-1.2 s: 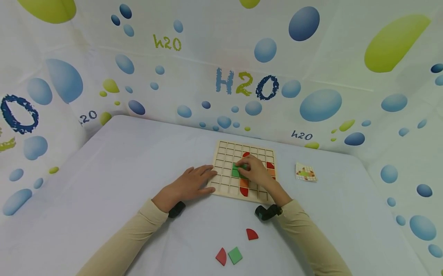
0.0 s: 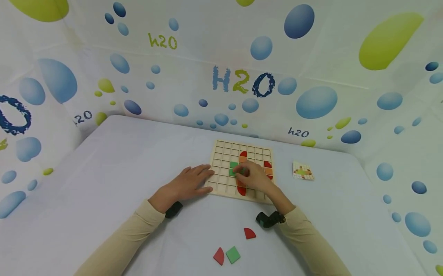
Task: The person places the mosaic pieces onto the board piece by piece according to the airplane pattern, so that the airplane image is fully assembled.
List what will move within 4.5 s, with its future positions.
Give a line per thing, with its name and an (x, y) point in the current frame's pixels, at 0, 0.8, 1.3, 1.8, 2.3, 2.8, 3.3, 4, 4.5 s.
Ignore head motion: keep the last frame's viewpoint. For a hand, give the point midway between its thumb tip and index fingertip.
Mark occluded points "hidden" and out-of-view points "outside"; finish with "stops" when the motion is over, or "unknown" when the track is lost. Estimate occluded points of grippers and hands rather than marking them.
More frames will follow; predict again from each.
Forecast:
red quarter-circle tile: (249, 233) (249, 233) (249, 233) (249, 233) (249, 233) (249, 229) (249, 227) (248, 224) (247, 219)
right hand: (230, 174) (231, 186) (235, 197) (238, 209) (243, 230) (242, 226) (241, 226) (241, 222) (240, 218)

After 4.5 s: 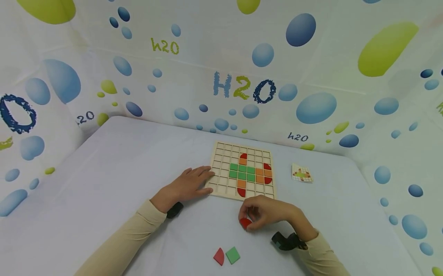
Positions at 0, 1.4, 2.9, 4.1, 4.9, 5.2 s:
red quarter-circle tile: (246, 223) (241, 197) (233, 171) (227, 166) stops
right hand: (239, 224) (235, 198) (226, 172) (219, 168) stops

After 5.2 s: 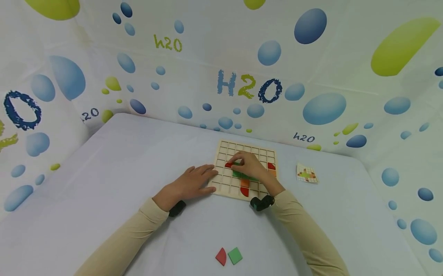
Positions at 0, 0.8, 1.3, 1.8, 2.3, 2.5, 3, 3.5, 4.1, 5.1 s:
right hand: (224, 166) (224, 169) (223, 177) (222, 188) (225, 198) (225, 204) (228, 219) (232, 242) (231, 250) (230, 249)

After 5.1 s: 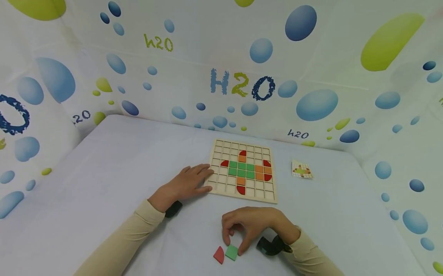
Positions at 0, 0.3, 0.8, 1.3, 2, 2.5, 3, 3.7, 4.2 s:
green square tile: (232, 252) (231, 250) (230, 248) (231, 236) (229, 219) (227, 204) (225, 190) (227, 180) (227, 175)
right hand: (227, 248) (227, 246) (226, 246) (227, 235) (227, 218) (224, 204) (222, 192) (224, 180) (223, 176)

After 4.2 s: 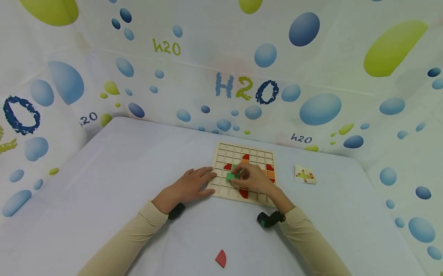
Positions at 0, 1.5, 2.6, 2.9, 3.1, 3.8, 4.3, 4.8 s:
right hand: (226, 178) (222, 176) (221, 181) (220, 186) (219, 190) (215, 210) (214, 221) (211, 239)

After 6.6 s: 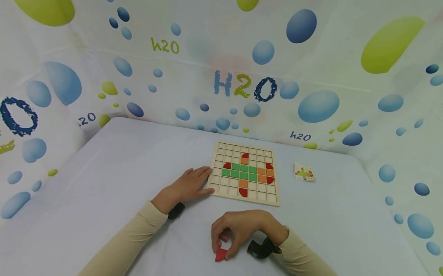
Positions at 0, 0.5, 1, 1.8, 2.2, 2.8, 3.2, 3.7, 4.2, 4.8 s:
red quarter-circle tile: (221, 255) (221, 242) (222, 228) (219, 203) (219, 194) (220, 178) (221, 174) (220, 173) stops
right hand: (215, 254) (216, 242) (218, 231) (216, 206) (214, 197) (214, 182) (216, 176) (214, 175) stops

